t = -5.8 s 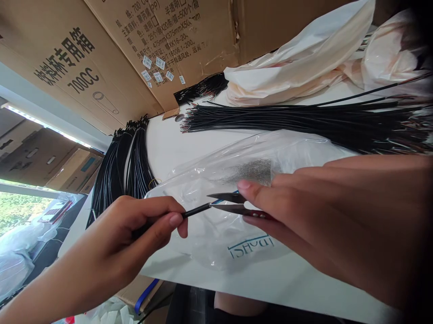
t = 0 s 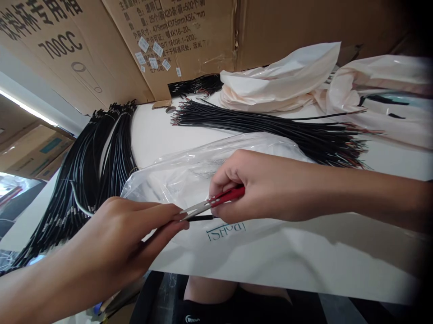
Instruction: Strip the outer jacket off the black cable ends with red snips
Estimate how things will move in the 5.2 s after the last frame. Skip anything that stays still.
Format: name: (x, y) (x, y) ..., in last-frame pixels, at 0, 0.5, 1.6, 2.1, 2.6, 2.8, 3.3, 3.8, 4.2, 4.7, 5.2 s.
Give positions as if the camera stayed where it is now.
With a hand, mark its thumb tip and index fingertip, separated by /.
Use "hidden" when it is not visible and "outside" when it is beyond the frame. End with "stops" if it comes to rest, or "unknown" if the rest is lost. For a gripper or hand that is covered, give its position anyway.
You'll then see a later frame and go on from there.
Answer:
red-handled snips: (215, 202) (222, 196) (214, 219) (215, 211) (217, 218) (216, 217) (205, 225) (205, 219) (226, 224) (215, 265) (213, 279)
black cable with stripped end: (194, 219) (194, 217) (185, 224) (192, 229) (188, 227) (189, 227) (185, 225) (190, 230) (182, 221) (175, 221) (167, 230)
left hand: (180, 227)/(181, 227) (178, 228)/(184, 227) (179, 224)/(187, 231) (180, 232)/(187, 230) (177, 227)/(187, 227) (177, 227)/(187, 229) (175, 223)/(188, 227) (176, 226)/(186, 223) (172, 221)/(182, 217) (164, 228)/(172, 217) (139, 247)/(161, 226)
right hand: (224, 213)/(225, 223) (222, 213)/(222, 218) (225, 221)/(231, 222) (222, 234)/(222, 234) (230, 231)/(220, 233) (226, 229)/(221, 232) (227, 238)/(225, 236) (213, 242)/(210, 234) (222, 217)/(210, 215) (232, 246)/(207, 224) (218, 245)/(193, 221)

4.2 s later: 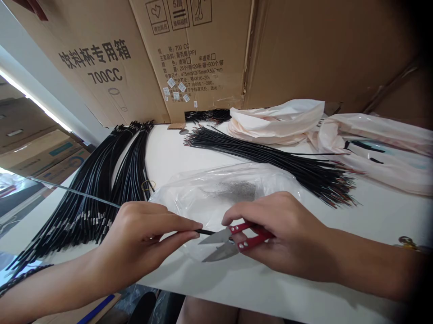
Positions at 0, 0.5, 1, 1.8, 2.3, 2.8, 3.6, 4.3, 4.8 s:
red-handled snips: (239, 238) (236, 268) (236, 277) (234, 259) (222, 249) (211, 241) (223, 223) (271, 140) (291, 105)
black cable with stripped end: (204, 231) (202, 230) (198, 235) (199, 225) (200, 218) (197, 215) (211, 239) (198, 209) (202, 201)
left hand: (195, 231)/(203, 229) (192, 235)/(197, 227) (179, 246)/(192, 233) (186, 231)/(190, 226) (186, 224)/(189, 222) (189, 218)/(191, 218) (197, 238)/(203, 234) (187, 211)/(192, 212) (187, 200)/(186, 220)
right hand: (236, 232)/(225, 230) (250, 252)/(227, 235) (239, 251)/(218, 231) (239, 235)/(217, 218) (225, 239)/(218, 215) (216, 233)/(210, 208) (228, 235)/(228, 236) unknown

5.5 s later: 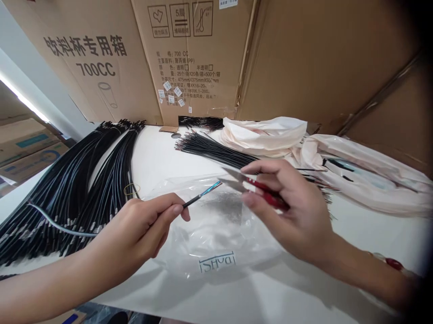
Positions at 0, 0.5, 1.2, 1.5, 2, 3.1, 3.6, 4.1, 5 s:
red-handled snips: (256, 189) (229, 224) (223, 240) (223, 245) (233, 236) (217, 197) (219, 198) (218, 199) (224, 203)
black cable with stripped end: (189, 202) (182, 219) (178, 238) (177, 245) (186, 241) (205, 201) (204, 201) stops
left hand: (183, 206)/(186, 224) (178, 225)/(168, 255) (171, 243)/(163, 273) (170, 248)/(160, 275) (182, 255)/(165, 283) (202, 209)/(198, 224) (190, 219)/(191, 220) (185, 220)/(185, 220) (184, 218)/(203, 213)
right hand: (240, 189)/(244, 178) (215, 226)/(221, 221) (220, 245)/(222, 242) (216, 244)/(218, 244) (219, 239)/(230, 245) (213, 197)/(222, 208) (212, 199)/(225, 209) stops

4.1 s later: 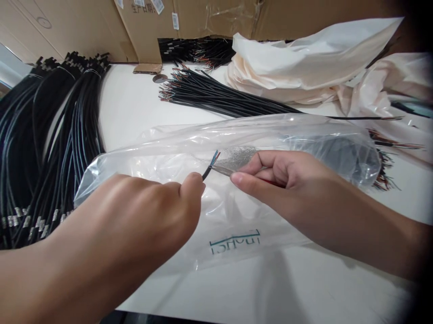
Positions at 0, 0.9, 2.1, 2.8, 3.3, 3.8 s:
red-handled snips: (231, 173) (245, 181) (242, 178) (239, 179) (236, 176) (206, 184)
black cable with stripped end: (206, 174) (203, 180) (200, 179) (200, 183) (196, 184) (195, 188)
left hand: (176, 210)/(178, 207) (175, 211)/(206, 197) (168, 204)/(191, 184) (177, 215)/(190, 189) (178, 216)/(181, 190) (176, 216)/(183, 193)
right hand: (222, 177)/(245, 187) (223, 180)/(241, 190) (220, 177)/(236, 187) (218, 178)/(237, 191) (213, 179)/(227, 188) (210, 184)/(227, 184)

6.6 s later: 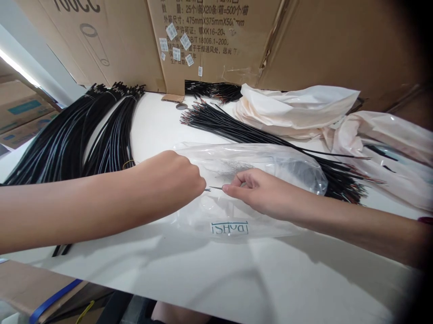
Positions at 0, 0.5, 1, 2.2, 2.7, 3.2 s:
red-handled snips: (222, 188) (226, 194) (225, 195) (254, 204) (245, 205) (243, 203)
black cable with stripped end: (206, 190) (155, 147) (157, 136) (193, 185) stops
left hand: (184, 183)/(181, 193) (172, 180)/(181, 193) (173, 179)/(179, 193) (177, 180)/(181, 182) (177, 180)/(192, 184) (180, 184)/(192, 185)
right hand: (218, 188)/(238, 197) (217, 189)/(235, 201) (212, 193)/(235, 200) (240, 207)/(250, 208) (235, 209)/(242, 205) (251, 197)/(244, 204)

